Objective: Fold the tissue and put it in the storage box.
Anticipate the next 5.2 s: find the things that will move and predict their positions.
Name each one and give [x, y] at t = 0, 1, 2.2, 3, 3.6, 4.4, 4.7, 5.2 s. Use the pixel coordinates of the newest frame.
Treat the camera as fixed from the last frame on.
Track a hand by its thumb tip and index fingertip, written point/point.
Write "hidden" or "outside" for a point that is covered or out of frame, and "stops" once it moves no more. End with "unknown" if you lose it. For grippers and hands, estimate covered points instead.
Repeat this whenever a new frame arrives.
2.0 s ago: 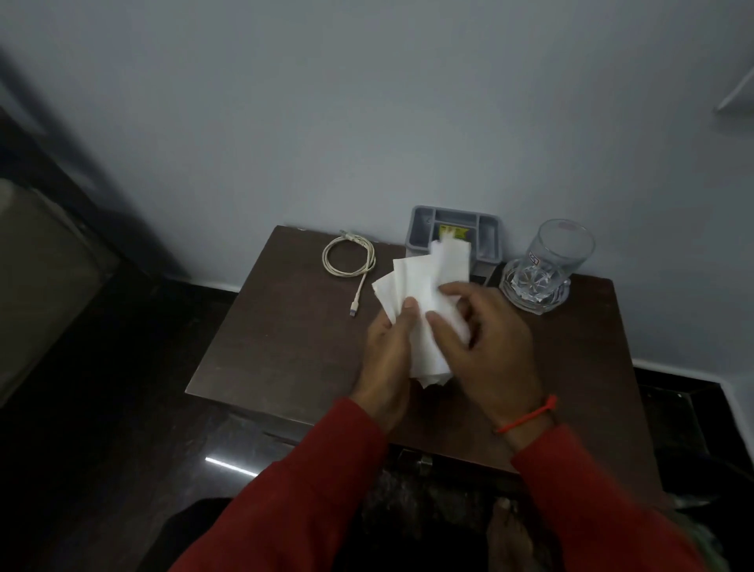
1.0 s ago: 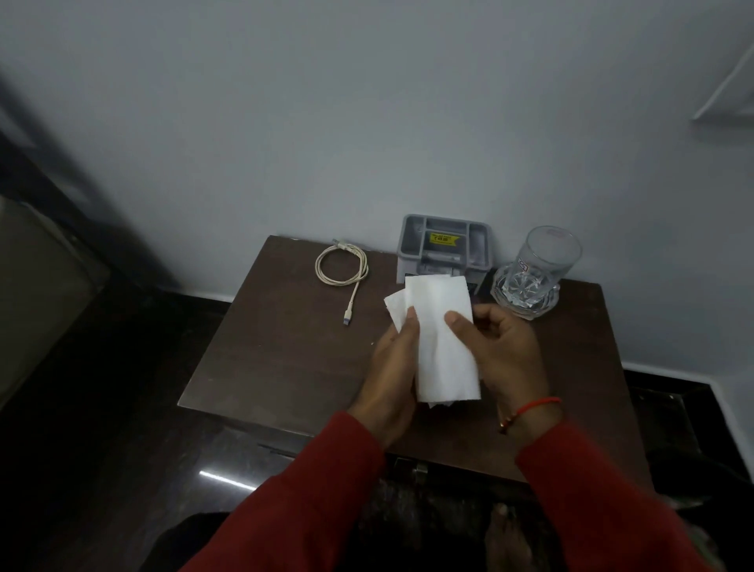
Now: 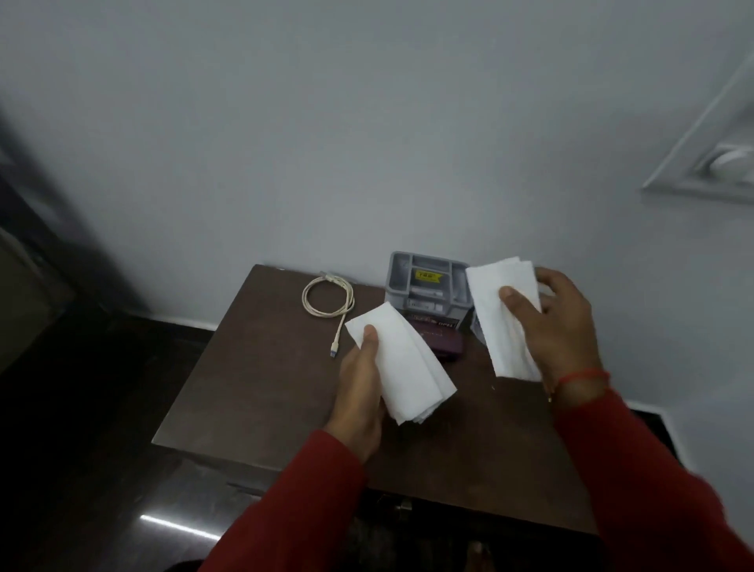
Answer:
folded white tissue: [507, 316] [479, 283] [468, 278] stops
folded white tissue: [404, 362] [420, 370] [425, 365] [429, 350] [452, 352] [467, 268] [439, 252] [422, 263]
folded white tissue: hidden hidden hidden hidden [398, 348] [410, 356] [407, 359] [414, 364]
left hand: [376, 327]/[391, 331] [388, 328]/[402, 336] [400, 334]/[415, 336] [406, 336]/[422, 337] [408, 331]/[416, 326] [397, 330]/[406, 334] [399, 330]/[407, 336] [408, 334]/[416, 339]
right hand: [507, 286]/[518, 271] [460, 283]/[476, 266] [445, 300]/[454, 304] [443, 364]/[454, 347] [464, 349]/[468, 347] [472, 259]/[472, 250] [443, 237]/[439, 231] [433, 249]/[428, 242]

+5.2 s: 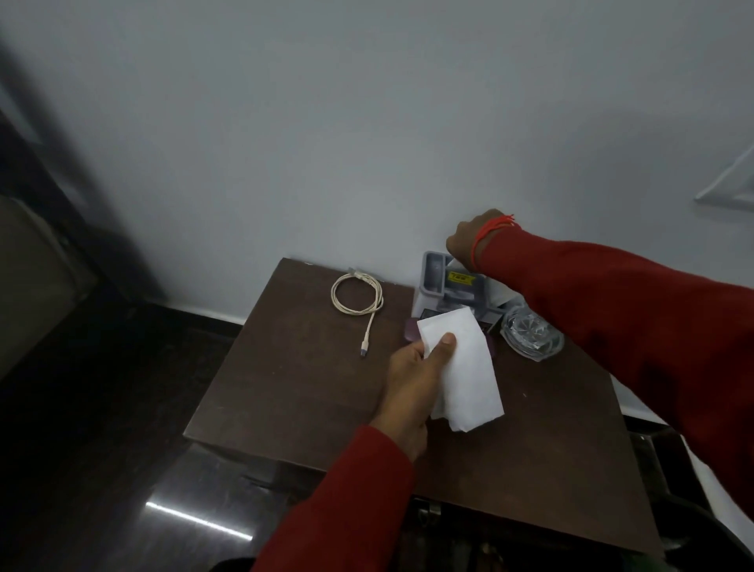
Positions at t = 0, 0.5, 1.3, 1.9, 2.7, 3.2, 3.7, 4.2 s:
folded white tissue: [501, 292] [501, 292] [501, 292] [501, 292] hidden hidden [506, 280] [514, 280]
folded white tissue: [457, 264] [474, 254] [461, 258] [477, 252] stops
folded white tissue: [464, 369] [471, 371] [463, 373] [437, 327] [457, 273] [435, 260] [443, 260] [443, 260]
left hand: [449, 337]/[456, 342] [457, 339]/[465, 347] [448, 339]/[455, 342] [409, 315]/[418, 305] [419, 325]/[421, 321] [422, 326]/[426, 323] [425, 326]/[429, 322] [435, 332]/[437, 327]
right hand: [471, 250]/[464, 243] [500, 227]/[487, 222] [469, 246]/[456, 229] [461, 341]/[455, 323] [483, 262]/[485, 274] [438, 242]/[446, 228] [506, 275]/[518, 253] [536, 322]/[558, 281]

